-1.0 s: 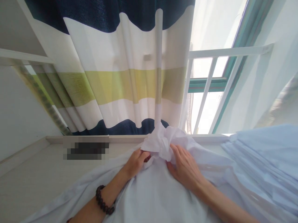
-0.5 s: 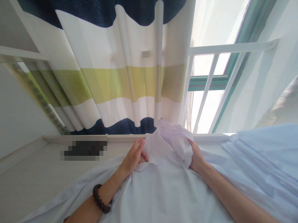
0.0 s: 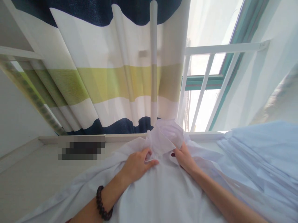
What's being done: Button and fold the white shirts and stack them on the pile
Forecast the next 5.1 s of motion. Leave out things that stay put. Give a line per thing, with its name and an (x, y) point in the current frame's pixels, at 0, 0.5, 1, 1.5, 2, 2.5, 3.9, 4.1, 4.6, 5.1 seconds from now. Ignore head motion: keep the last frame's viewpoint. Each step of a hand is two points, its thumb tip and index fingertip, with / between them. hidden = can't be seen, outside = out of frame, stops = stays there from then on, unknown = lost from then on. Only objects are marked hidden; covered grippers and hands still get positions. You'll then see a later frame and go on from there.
left hand: (157, 160)/(151, 157) (154, 160)/(158, 151) (148, 143)/(147, 148) (149, 145)/(146, 152) (153, 153)/(152, 154) (152, 150)/(150, 151) (154, 153)/(151, 153) (158, 154)/(156, 153) (158, 156)/(157, 155) (158, 158)/(158, 159)
right hand: (169, 142)/(169, 137) (174, 138)/(171, 139) (166, 147)/(169, 156) (161, 155)/(166, 160) (162, 158)/(165, 161) (161, 158)/(163, 161) (159, 161)/(163, 165) (159, 162)/(164, 163) (160, 157)/(164, 159) (160, 159)/(162, 160)

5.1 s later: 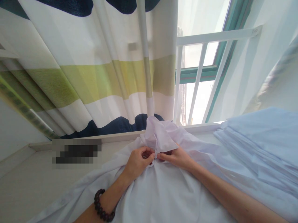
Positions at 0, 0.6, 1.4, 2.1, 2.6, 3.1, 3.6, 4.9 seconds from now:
right hand: (158, 156)/(159, 156) (158, 156)/(159, 158) (158, 156)/(162, 160) (159, 156)/(164, 160) (160, 155)/(161, 155) (159, 155)/(161, 157) (160, 155)/(160, 156) (158, 158)/(163, 162)

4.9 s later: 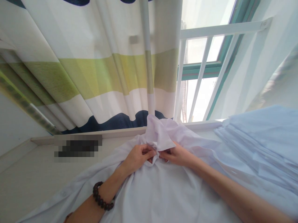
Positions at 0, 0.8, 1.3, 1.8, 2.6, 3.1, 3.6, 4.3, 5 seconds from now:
left hand: (157, 152)/(156, 155) (157, 152)/(157, 152) (155, 152)/(156, 151) (154, 155)/(156, 154) (155, 157)/(155, 158) (153, 149)/(152, 148) (144, 154)/(150, 149) (146, 166)/(143, 164) (151, 151)/(147, 151)
right hand: (159, 154)/(163, 158) (158, 151)/(162, 157) (157, 151)/(159, 156) (159, 154)/(162, 160) (158, 159)/(159, 160) (166, 139)/(166, 145) (169, 160)/(169, 156) (183, 163)/(182, 167) (165, 139)/(171, 145)

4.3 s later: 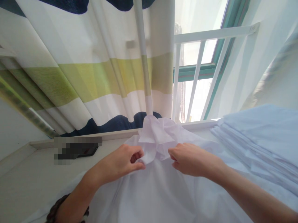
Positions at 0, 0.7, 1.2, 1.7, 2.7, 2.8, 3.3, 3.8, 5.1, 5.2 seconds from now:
left hand: (144, 166)/(141, 164) (149, 151)/(146, 152) (154, 153)/(152, 156) (148, 145)/(151, 146) (153, 150)/(151, 154) (153, 149)/(152, 153) (152, 157)/(150, 152) (151, 158)/(153, 155) (151, 159)/(151, 158) (151, 159)/(152, 158)
right hand: (180, 161)/(178, 166) (163, 140)/(168, 145) (180, 177)/(179, 176) (163, 176)/(171, 167) unknown

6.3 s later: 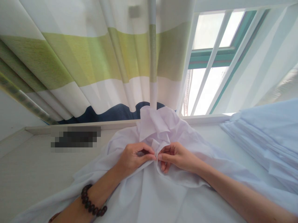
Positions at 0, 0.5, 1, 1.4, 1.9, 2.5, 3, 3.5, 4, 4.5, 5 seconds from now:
left hand: (155, 156)/(154, 155) (156, 158)/(154, 158) (154, 154)/(154, 152) (154, 154)/(158, 153) (154, 156)/(155, 155) (154, 157)/(154, 158) (152, 157)/(153, 160) (154, 157)/(152, 157) (155, 155)/(151, 144) (153, 149)/(151, 143) (145, 158)/(147, 150)
right hand: (157, 157)/(158, 163) (156, 157)/(159, 164) (158, 155)/(159, 163) (157, 156)/(160, 164) (157, 159)/(161, 166) (158, 158)/(164, 165) (158, 159)/(163, 166) (157, 161)/(160, 169) (158, 168)/(161, 174) (157, 166)/(163, 172) (162, 142)/(168, 151)

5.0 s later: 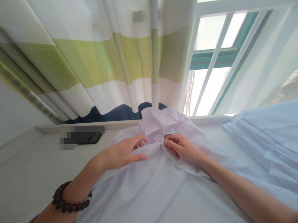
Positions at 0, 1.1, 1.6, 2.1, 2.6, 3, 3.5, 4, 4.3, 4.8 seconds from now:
white button-up shirt: (161, 173) (173, 202) (169, 186) (164, 181) (165, 179) (165, 180) (165, 182) stops
left hand: (148, 156)/(149, 148) (156, 157)/(150, 151) (154, 157)/(150, 159) (160, 167)/(159, 150) (162, 168)/(160, 161) (162, 167)/(161, 164) (161, 167)/(161, 164) (161, 166)/(161, 166) (161, 167)/(161, 167) (161, 168)/(163, 160)
right hand: (164, 141)/(169, 150) (181, 161)/(193, 169) (169, 149)/(173, 156) (165, 165)/(167, 163) (163, 160)/(167, 160) (163, 160)/(167, 161) (167, 166)/(166, 161) (166, 169)/(167, 163) (165, 167)/(168, 165) (165, 170)/(168, 167)

